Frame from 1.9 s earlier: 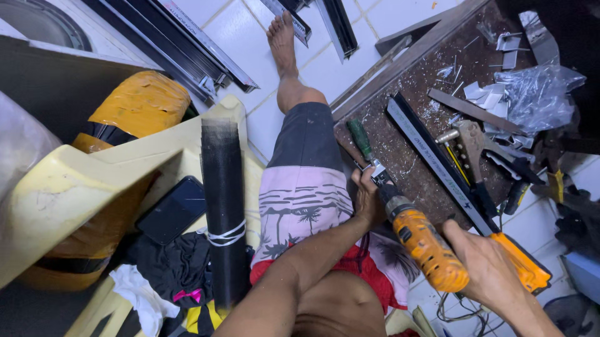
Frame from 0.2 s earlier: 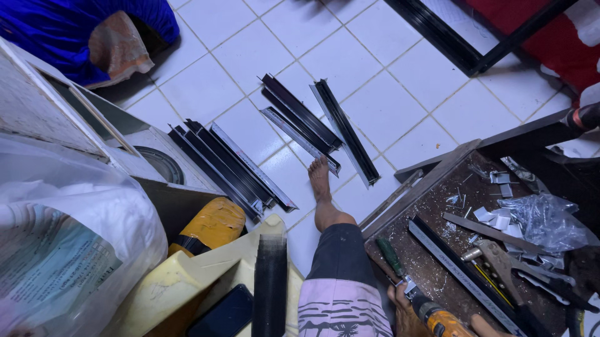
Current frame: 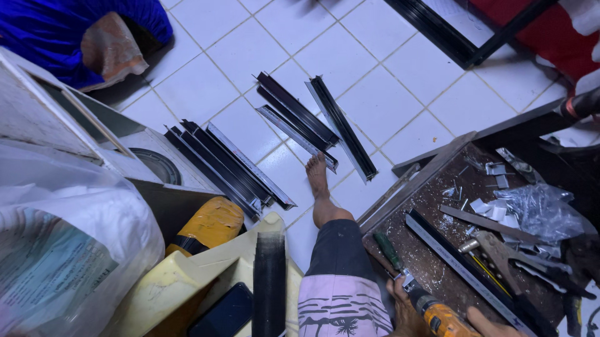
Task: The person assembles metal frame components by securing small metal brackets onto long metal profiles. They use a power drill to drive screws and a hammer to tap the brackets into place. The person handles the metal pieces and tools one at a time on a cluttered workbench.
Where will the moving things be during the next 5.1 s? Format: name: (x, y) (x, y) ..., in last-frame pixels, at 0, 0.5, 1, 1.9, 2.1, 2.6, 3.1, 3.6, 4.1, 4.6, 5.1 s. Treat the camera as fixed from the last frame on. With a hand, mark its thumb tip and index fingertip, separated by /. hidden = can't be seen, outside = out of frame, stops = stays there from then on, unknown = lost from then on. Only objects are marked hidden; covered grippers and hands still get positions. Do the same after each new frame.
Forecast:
orange cordless drill: (446, 322) (442, 336) outside outside outside (538, 202) (520, 171) (511, 183) (516, 171) (532, 167) (514, 193)
long black metal profile: hidden hidden hidden (406, 291) (413, 300) outside outside outside outside outside outside
left hand: (435, 305)/(398, 273) (432, 312)/(396, 279) (425, 306)/(396, 278) (420, 305)/(394, 279) (417, 301)/(393, 281) (412, 300)/(389, 281) (410, 305)/(388, 284) (408, 303)/(386, 282) (406, 301)/(384, 281) (410, 305)/(389, 284) (414, 305)/(392, 284)
right hand: (474, 333)/(475, 301) outside/(463, 320) outside/(458, 309) outside/(463, 310) outside (496, 196)/(487, 202) (495, 165)/(531, 175) (492, 174)/(527, 180) (470, 181)/(490, 179) (483, 179)/(498, 176) (465, 192)/(481, 187)

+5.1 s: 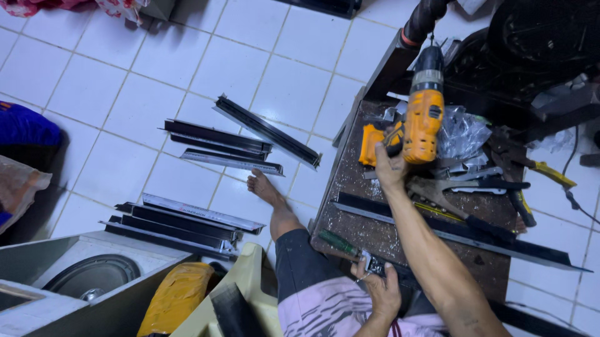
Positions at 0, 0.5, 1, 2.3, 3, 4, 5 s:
orange cordless drill: (423, 122) (414, 120) (414, 117) (381, 135) stops
hand rivet gun with black grips: (450, 189) (450, 189) (450, 189) (450, 189) (450, 189) (442, 179) (398, 265)
long black metal profile: (464, 301) (475, 311) (473, 308) (451, 289) (457, 288) (462, 287) (400, 252)
left hand: (389, 267)/(363, 259) (386, 268)/(359, 258) (383, 266)/(356, 257) (389, 256)/(360, 248) (385, 255)/(359, 245) (389, 252)/(362, 244) (397, 245)/(366, 235)
right hand: (379, 145)/(392, 132) (378, 139)/(392, 130) (371, 139)/(388, 128) (470, 147)/(476, 144) (377, 257)/(375, 253) (456, 204)/(453, 163) (409, 283)/(417, 263)

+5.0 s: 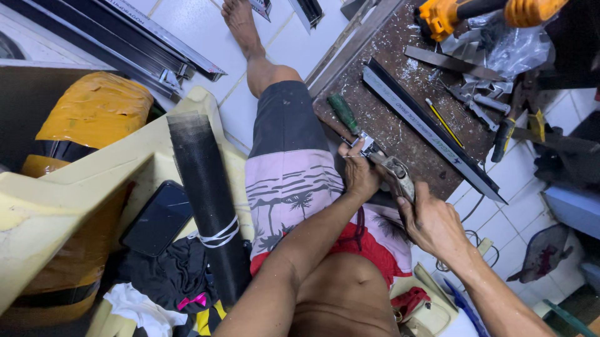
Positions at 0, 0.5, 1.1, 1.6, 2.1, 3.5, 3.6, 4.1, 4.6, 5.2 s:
hand rivet gun with black grips: (398, 180) (390, 175) (391, 180) (390, 192) (391, 192) (380, 194) (383, 203) (380, 204) (531, 173) (503, 118)
long black metal profile: (382, 168) (379, 164) (384, 161) (418, 201) (426, 210) (415, 209) (416, 221) (420, 220) (425, 217) (425, 208)
left hand: (380, 161)/(358, 141) (382, 160)/(359, 141) (380, 163)/(361, 141) (379, 158)/(359, 143) (374, 161)/(359, 145) (369, 169)/(345, 153) (369, 169)/(345, 153) (369, 170)/(344, 155) (375, 172)/(353, 155) (384, 180)/(362, 147)
right hand: (401, 199)/(416, 184) (398, 194)/(412, 189) (383, 197)/(405, 180) (378, 211)/(387, 193) (380, 210)/(398, 189) (379, 218)/(385, 204) (374, 225)/(388, 200) (367, 222)/(374, 212) (500, 205)/(518, 199) (464, 129)/(490, 124)

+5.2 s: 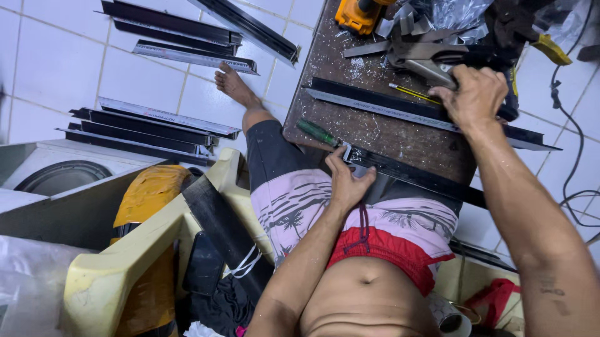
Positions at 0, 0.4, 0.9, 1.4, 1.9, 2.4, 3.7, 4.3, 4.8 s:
hand rivet gun with black grips: (441, 67) (430, 79) stops
green-handled file: (326, 138) (325, 143) (313, 120) (366, 126) (361, 140) stops
long black metal profile: (427, 181) (450, 193) (544, 210) (497, 136) (484, 109) hidden (444, 212) (442, 216) (437, 209)
left hand: (372, 169)/(343, 148) (341, 177)/(339, 147) (305, 132)/(313, 111) (353, 149)/(352, 126) (360, 176)/(361, 163) (376, 171)/(392, 166) (352, 103)/(352, 91) (406, 34)/(403, 38) (414, 26)/(426, 20)
right hand: (428, 91)/(454, 74) (394, 191)/(397, 165) (481, 194)/(486, 163) (438, 94)/(429, 111) (455, 125)/(470, 81) unknown

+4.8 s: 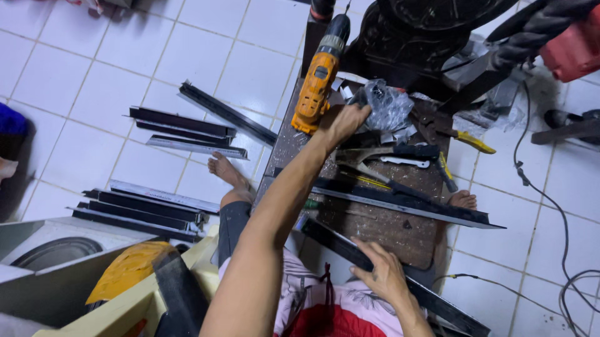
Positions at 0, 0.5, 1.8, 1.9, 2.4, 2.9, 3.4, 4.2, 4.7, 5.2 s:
green-handled file: (317, 205) (317, 205) (317, 205) (317, 205) (317, 205) (256, 212) (257, 217) (288, 212) (290, 208) (298, 213)
long black metal profile: (394, 274) (371, 274) (364, 276) (367, 279) (372, 280) (404, 300) (397, 293) (397, 294) (398, 292) (402, 296)
small silver metal bracket: hidden (269, 229) (284, 225) (284, 228) (315, 235) (327, 237) (320, 236) (312, 236) (315, 231) (314, 228)
left hand: (358, 117)/(368, 112) (275, 226)/(270, 220) (286, 237)/(280, 234) (287, 238)/(282, 235) (294, 222)/(293, 213) (228, 215)/(235, 205) (228, 216)/(236, 203) (263, 201)/(274, 193) (264, 200)/(276, 188) (270, 205)/(282, 190)
right hand: (352, 273)/(355, 238) (338, 274)/(343, 238) (292, 242)/(291, 216) (293, 244)/(292, 218) (310, 245)/(321, 228) (323, 247)/(333, 230) (318, 245)/(327, 230) (310, 246)/(317, 228) (311, 242)/(321, 225) (311, 239)/(320, 221)

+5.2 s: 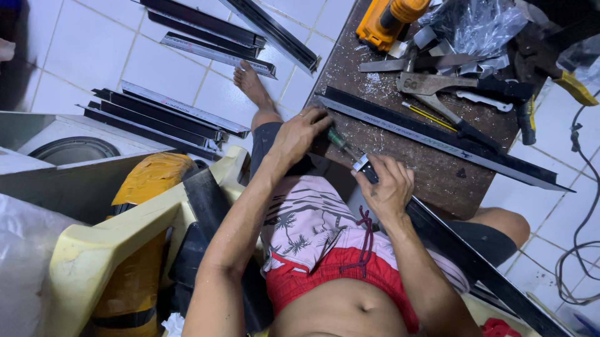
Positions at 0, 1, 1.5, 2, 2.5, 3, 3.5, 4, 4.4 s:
orange cordless drill: (396, 15) (396, 15) (396, 15) (396, 15) (396, 15) (396, 15) (396, 15) (396, 15) outside
long black metal profile: (450, 243) (435, 228) (434, 229) (435, 229) (433, 227) (454, 233) (456, 246) (430, 220) (403, 196)
left hand: (314, 131)/(330, 115) (370, 169)/(352, 153) (378, 170)/(360, 153) (378, 169)/(364, 155) (379, 167)/(363, 151) (377, 166)/(358, 152) (381, 167)/(366, 155) stops
right hand: (355, 174)/(369, 156) (380, 199)/(392, 167) (381, 195)/(393, 171) (382, 196)/(393, 173) (383, 194)/(396, 169) (384, 194)/(397, 167) (386, 196)/(398, 169) (397, 166)/(410, 139) outside

